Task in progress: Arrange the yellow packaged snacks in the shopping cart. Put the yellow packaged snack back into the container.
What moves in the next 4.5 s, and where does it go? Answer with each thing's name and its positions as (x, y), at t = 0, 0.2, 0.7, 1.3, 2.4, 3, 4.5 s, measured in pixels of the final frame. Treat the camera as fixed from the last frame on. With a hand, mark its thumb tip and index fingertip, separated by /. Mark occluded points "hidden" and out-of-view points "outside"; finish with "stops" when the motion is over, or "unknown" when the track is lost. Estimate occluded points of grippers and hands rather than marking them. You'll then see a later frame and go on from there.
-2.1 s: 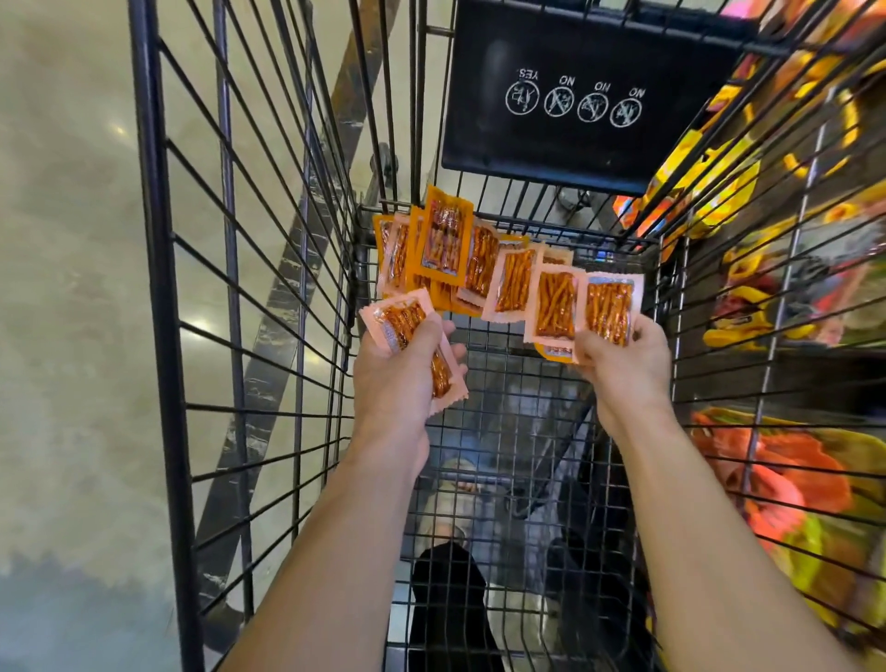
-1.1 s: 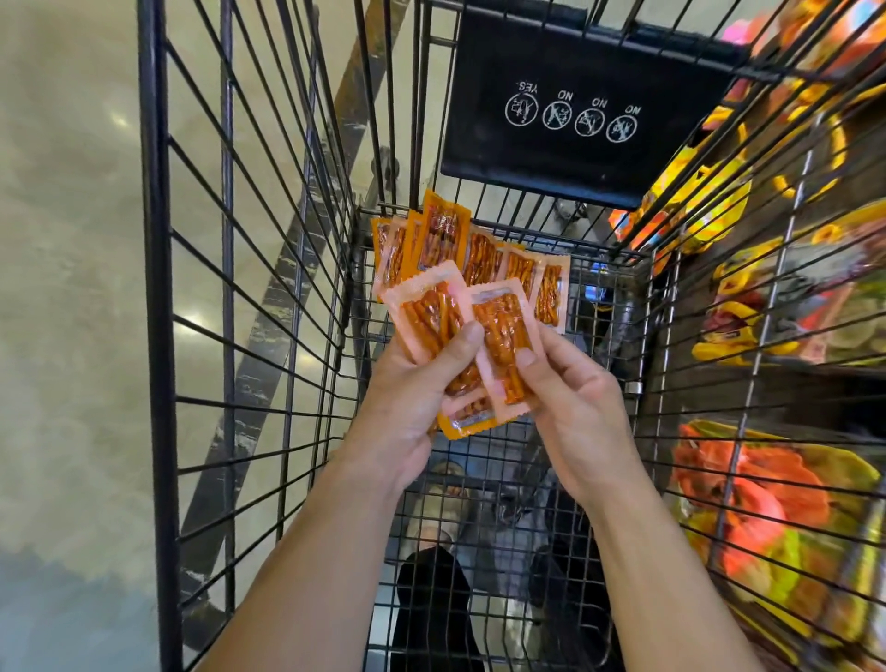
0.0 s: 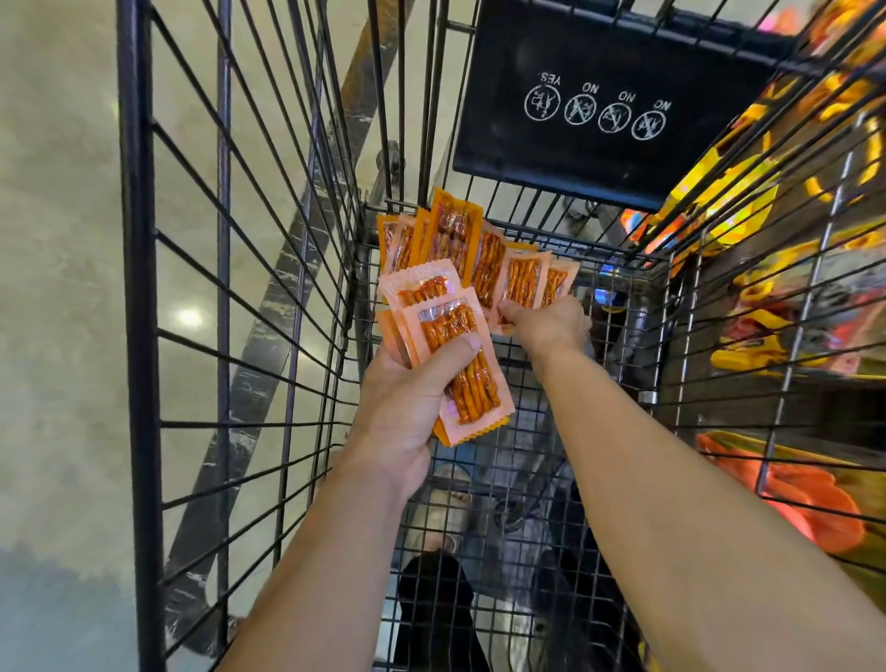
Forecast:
bunch of orange snack packets: (443, 346) (443, 348) (448, 438) hidden hidden hidden hidden
bunch of orange snack packets: (462, 364) (461, 365) (480, 490) hidden hidden hidden hidden
bunch of orange snack packets: (534, 285) (540, 304) hidden hidden hidden hidden hidden
left hand: (476, 343)/(465, 320) (476, 342)/(464, 321) (557, 449)/(544, 372) unknown
right hand: (502, 299)/(535, 299) (514, 316)/(535, 303) (782, 569)/(808, 474) unknown

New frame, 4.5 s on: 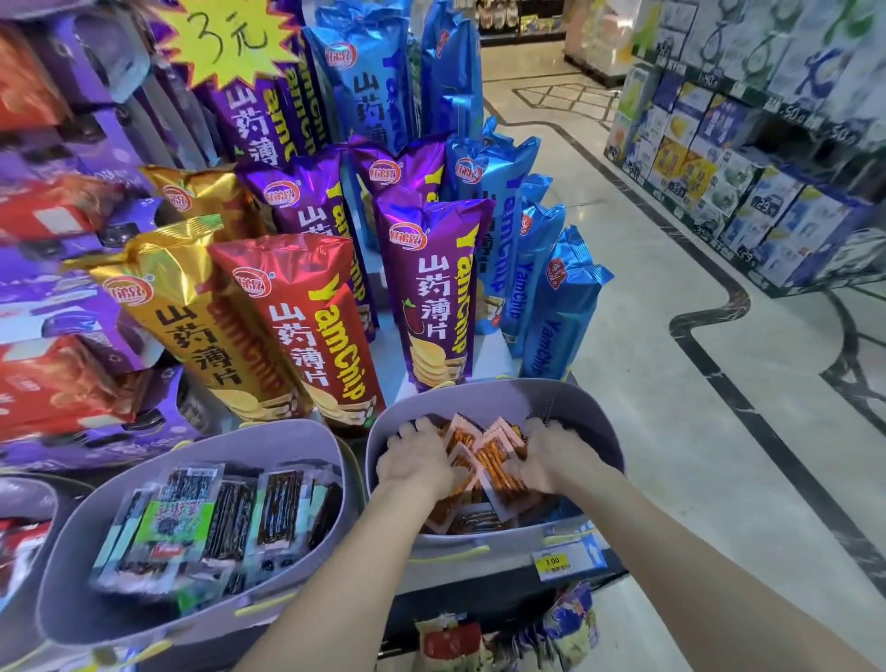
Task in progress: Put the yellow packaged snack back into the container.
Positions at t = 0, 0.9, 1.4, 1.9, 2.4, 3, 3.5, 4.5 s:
bunch of orange snack packets: (504, 466) (487, 504) hidden hidden hidden hidden hidden hidden
left hand: (463, 465)/(418, 417) (197, 639)/(151, 587) outside unknown
right hand: (506, 458)/(531, 428) (335, 558)/(350, 481) outside outside outside outside outside outside

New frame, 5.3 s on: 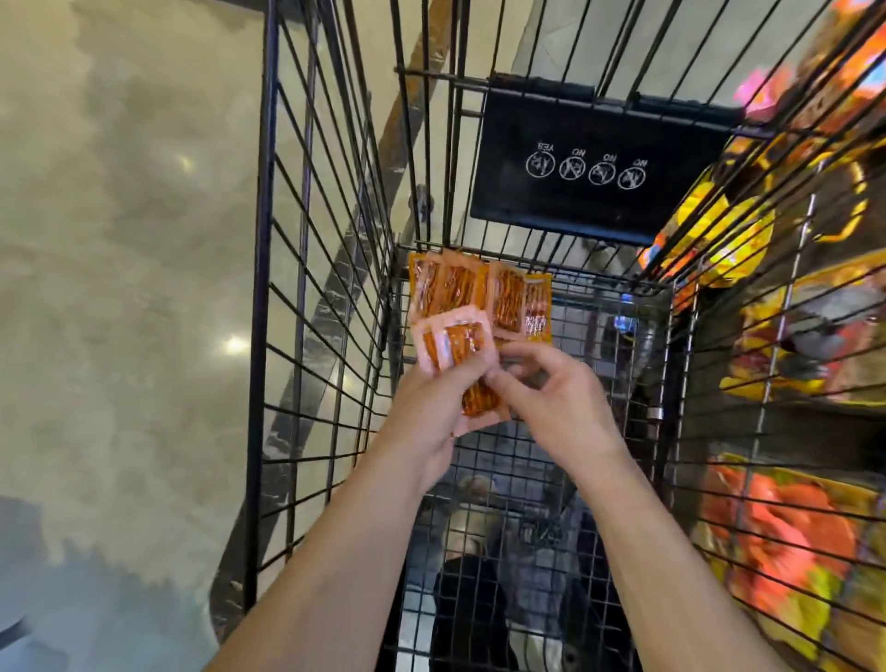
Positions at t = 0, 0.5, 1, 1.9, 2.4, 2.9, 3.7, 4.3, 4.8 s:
bunch of orange snack packets: (461, 364) (425, 377) (433, 378) (423, 404) (421, 408) (427, 405) (432, 404) (391, 456) hidden
bunch of orange snack packets: (518, 302) (518, 299) (547, 331) (433, 404) (430, 406) (435, 404) (441, 405) (409, 500) hidden
bunch of orange snack packets: (458, 287) (458, 287) (458, 287) (458, 287) (480, 296) (516, 323) (565, 341) hidden hidden
left hand: (492, 355)/(496, 338) (445, 356)/(445, 348) (456, 358)/(452, 348) (456, 392)/(447, 380) (449, 393)/(444, 391) (458, 392)/(449, 384) (468, 397)/(460, 390) (505, 508)/(489, 497) unknown
right hand: (489, 364)/(491, 354) (492, 310)/(536, 308) (524, 348)/(527, 329) (463, 301)/(487, 289) (460, 306)/(497, 295) (498, 335)/(516, 319) (550, 357)/(549, 343) outside unknown

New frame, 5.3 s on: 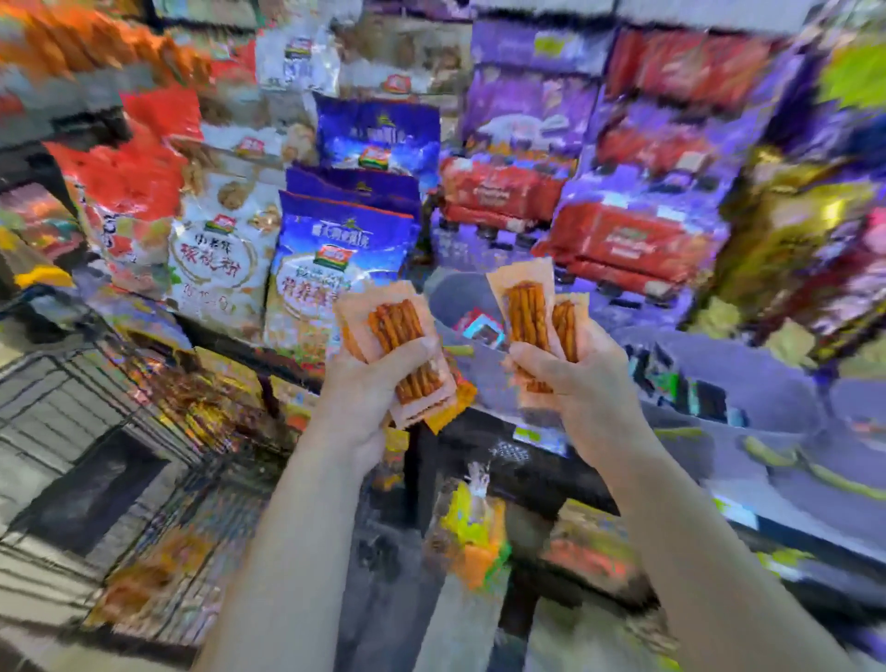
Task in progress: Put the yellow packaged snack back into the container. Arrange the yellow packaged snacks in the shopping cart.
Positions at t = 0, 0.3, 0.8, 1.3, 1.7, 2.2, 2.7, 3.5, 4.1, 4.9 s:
bunch of orange snack packets: (393, 353) (614, 382) outside outside outside (885, 436) (873, 467) hidden hidden hidden
bunch of orange snack packets: (404, 353) (629, 387) outside outside outside (879, 443) (868, 475) outside hidden hidden
bunch of orange snack packets: (540, 330) (812, 394) outside outside outside outside outside outside hidden hidden
left hand: (427, 351)/(420, 344) (661, 391)/(645, 371) outside outside outside outside/(879, 428) outside/(841, 408) outside/(857, 371) (656, 449)/(603, 405) (260, 646)/(183, 659)
right hand: (512, 351)/(524, 341) (762, 409)/(773, 399) outside outside outside outside outside outside (737, 442)/(734, 393) (353, 518)/(339, 462)

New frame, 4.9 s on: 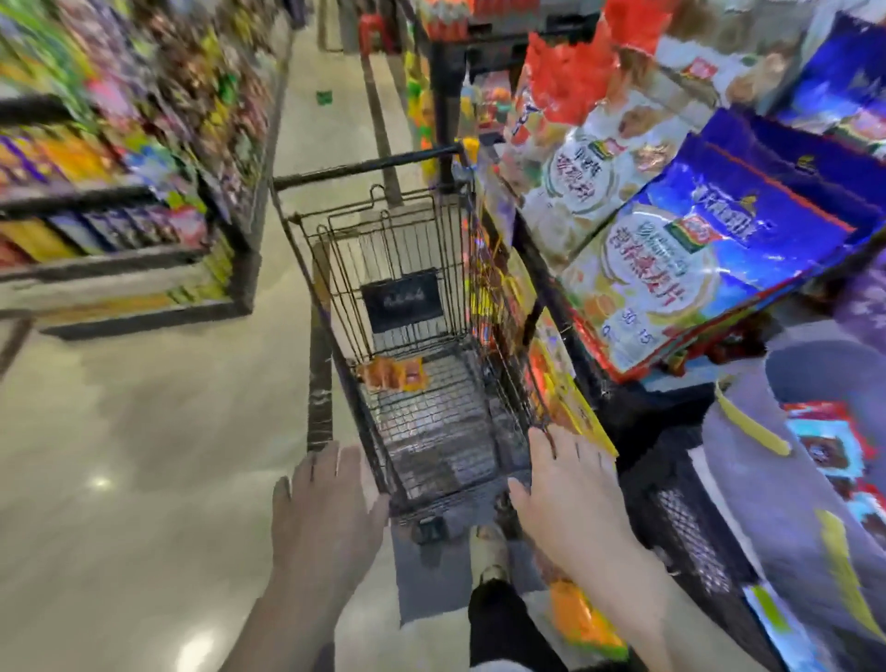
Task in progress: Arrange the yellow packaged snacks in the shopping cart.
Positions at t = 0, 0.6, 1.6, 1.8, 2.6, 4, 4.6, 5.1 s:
bunch of yellow-edged snack packets: (411, 374) (411, 374) (409, 374) (409, 379) (419, 355) (391, 418) stops
orange snack packet: (389, 373) (389, 373) (389, 373) (389, 373) (389, 373) (385, 369) (388, 389) (382, 409)
left hand: (388, 483)/(354, 440) (340, 342)/(311, 325) (340, 346)/(330, 339) (341, 345)/(329, 340) (372, 323)/(346, 312) (385, 400)/(389, 399) (387, 377)/(394, 390) (392, 387)/(396, 401)
right hand: (505, 473)/(532, 420) (421, 343)/(435, 318) (398, 372)/(421, 367) (400, 383)/(417, 377) (409, 351)/(409, 354) (373, 382)/(385, 367) (399, 390)/(392, 386) (389, 378)/(385, 373)

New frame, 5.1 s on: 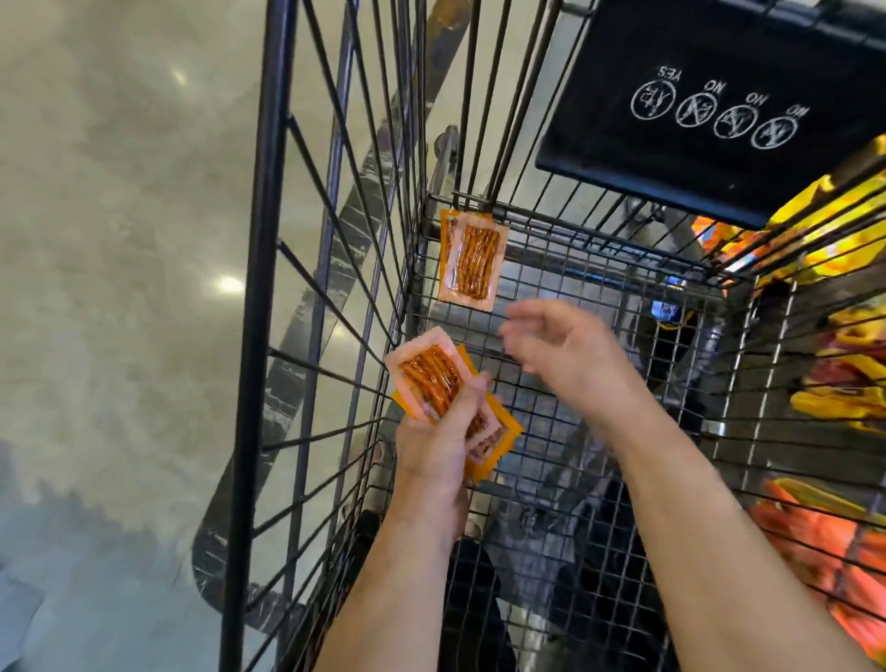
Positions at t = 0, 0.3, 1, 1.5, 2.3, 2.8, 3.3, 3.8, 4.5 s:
bunch of orange snack packets: (472, 259) (470, 251) (568, 300) hidden hidden hidden hidden hidden hidden
left hand: (494, 377)/(483, 386) (477, 394)/(473, 401) (507, 392)/(494, 394) unknown
right hand: (501, 334)/(500, 308) (431, 253)/(506, 245) (535, 319)/(580, 286) unknown

